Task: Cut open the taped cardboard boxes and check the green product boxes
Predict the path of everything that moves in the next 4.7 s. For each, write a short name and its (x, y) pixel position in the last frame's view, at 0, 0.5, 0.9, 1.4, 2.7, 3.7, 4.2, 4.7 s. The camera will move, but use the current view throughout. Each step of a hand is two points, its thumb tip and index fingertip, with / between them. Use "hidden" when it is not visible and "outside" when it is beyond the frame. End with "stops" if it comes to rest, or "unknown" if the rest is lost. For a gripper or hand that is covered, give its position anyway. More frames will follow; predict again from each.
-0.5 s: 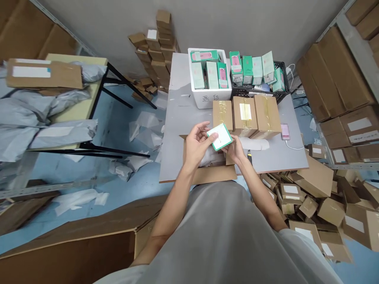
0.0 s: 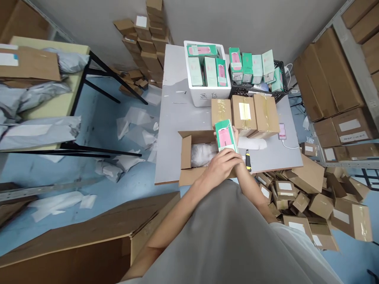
green product box with pink picture: (226, 137) (217, 134) (206, 126) (196, 132) (259, 120) (274, 73) (277, 75) (280, 75)
left hand: (239, 162)/(246, 165) (203, 149)/(202, 146) (190, 144)/(188, 141) (190, 145)/(197, 143) (261, 133)/(251, 123) (279, 83)/(274, 77) (270, 107)/(263, 104) (181, 151)/(172, 151)

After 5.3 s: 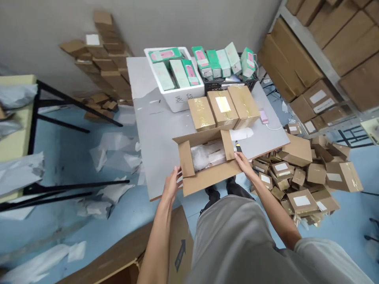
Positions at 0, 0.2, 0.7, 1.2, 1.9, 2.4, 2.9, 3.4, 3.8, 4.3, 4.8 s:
open cardboard box with white wrapping: (208, 159) (222, 159) (282, 166) outside (328, 146) stops
long taped cardboard box: (243, 105) (243, 105) (243, 105) (243, 105) (243, 105) (243, 105) (243, 105) (241, 102) (250, 120) (251, 124) (241, 133)
left hand: (177, 166)/(184, 165) (194, 165)/(199, 163) (295, 157)/(287, 153) outside (296, 163)/(288, 166) (238, 155)/(237, 159) (210, 134)/(210, 137) (246, 116)/(243, 117) (256, 137)/(251, 136) (261, 140)/(258, 139) (218, 145)/(217, 139)
right hand: (234, 153)/(231, 153) (254, 158)/(248, 157) (336, 193)/(320, 184) unknown

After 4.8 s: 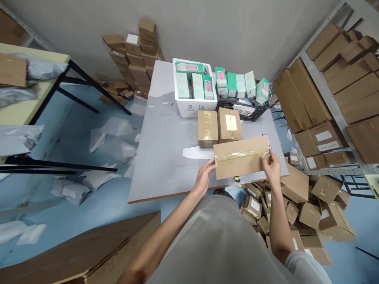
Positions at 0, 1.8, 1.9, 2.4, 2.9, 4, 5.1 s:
long taped cardboard box: (242, 157) (190, 173) (191, 173) (190, 169) (191, 174) stops
left hand: (215, 166)/(216, 159) (157, 180)/(162, 181) (152, 184)/(160, 183) (163, 193)/(163, 191) (156, 183)/(159, 181) (161, 188)/(165, 184) (157, 184)/(159, 180)
right hand: (262, 156)/(266, 149) (213, 179)/(213, 175) (216, 179)/(215, 178) (211, 187)/(212, 182) (214, 176)/(214, 173) (212, 180)/(213, 176) (217, 173)/(217, 169)

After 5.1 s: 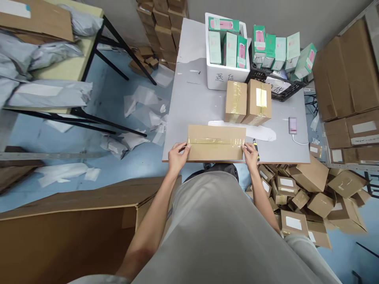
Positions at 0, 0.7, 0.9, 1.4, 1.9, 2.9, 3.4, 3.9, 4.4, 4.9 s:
long taped cardboard box: (216, 143) (219, 146) (223, 148) (229, 144) (213, 142) (232, 146) (195, 140) (182, 143) (208, 148) (210, 147)
left hand: (189, 145)/(189, 143) (190, 143)/(191, 148) (195, 142)/(197, 148) (209, 145)/(211, 145) (194, 141)/(192, 140) (231, 162)/(234, 149) (171, 145)/(164, 137) (159, 145)/(157, 148) (190, 133)/(187, 135) (231, 105)/(227, 102)
right hand: (243, 146)/(241, 142) (244, 145)/(245, 144) (252, 144)/(252, 145) (243, 146)/(245, 138) (231, 142)/(227, 137) (262, 148)/(258, 149) (229, 141)/(226, 141) (211, 147)/(211, 141) (243, 142)/(242, 141) (262, 108)/(261, 112)

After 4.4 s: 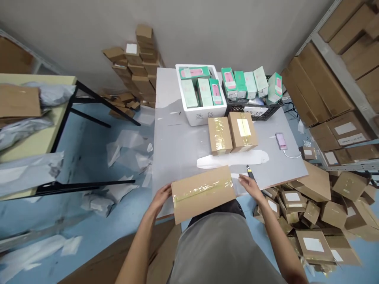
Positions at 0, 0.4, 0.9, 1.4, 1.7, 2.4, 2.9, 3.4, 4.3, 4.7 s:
long taped cardboard box: (203, 193) (205, 192) (205, 192) (205, 192) (209, 188) (222, 180) stops
taped cardboard box with white label: (243, 130) (241, 129) (218, 130) (219, 126) stops
small taped cardboard box: (220, 135) (220, 133) (195, 136) stops
yellow and black utility knife: (250, 174) (250, 174) (251, 176) (251, 177) (249, 180) (215, 183) (204, 190) (201, 191) (251, 173) (255, 170)
left hand: (180, 184)/(178, 185) (218, 141)/(213, 137) (197, 141)/(191, 139) (176, 179)/(168, 174) (180, 194)/(169, 184) (202, 198)/(201, 180) (202, 199)/(200, 177) (203, 198)/(200, 177) (202, 198)/(199, 177) (203, 193)/(196, 178)
right hand: (239, 178)/(237, 174) (249, 135)/(249, 137) (225, 136)/(224, 138) (245, 173)/(251, 170) (248, 177)/(251, 173) (214, 183)/(220, 183) (205, 192)/(209, 187) (204, 192)/(208, 188) (251, 172)/(252, 171) (253, 172)/(254, 170)

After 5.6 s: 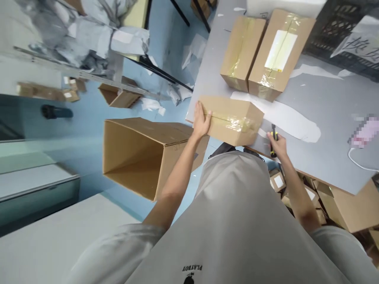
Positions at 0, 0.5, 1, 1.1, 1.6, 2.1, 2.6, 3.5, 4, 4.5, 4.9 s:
long taped cardboard box: (230, 121) (231, 115) (228, 116) (223, 114) (222, 112) (224, 111) (219, 112) (226, 111) (225, 111) stops
yellow and black utility knife: (274, 140) (265, 136) (261, 128) (243, 128) (202, 118) (203, 117) (223, 132) (254, 130) (254, 127) stops
left hand: (212, 111)/(203, 99) (207, 107)/(210, 102) (209, 100)/(217, 91) (208, 99)/(216, 90) (210, 100)/(216, 91) (211, 101)/(218, 91) (203, 95)/(215, 89) (247, 123)/(254, 116) (249, 124)/(256, 116) (248, 126)/(257, 116) (246, 121)/(257, 113)
right hand: (268, 131)/(268, 137) (252, 126)/(259, 129) (246, 124)/(260, 125) (234, 126)/(247, 124) (198, 120)/(205, 113) (199, 122)/(208, 117) (217, 134)/(226, 125) (252, 134)/(254, 122) (252, 133)/(258, 122) (249, 131)/(256, 121) (249, 134)/(260, 127)

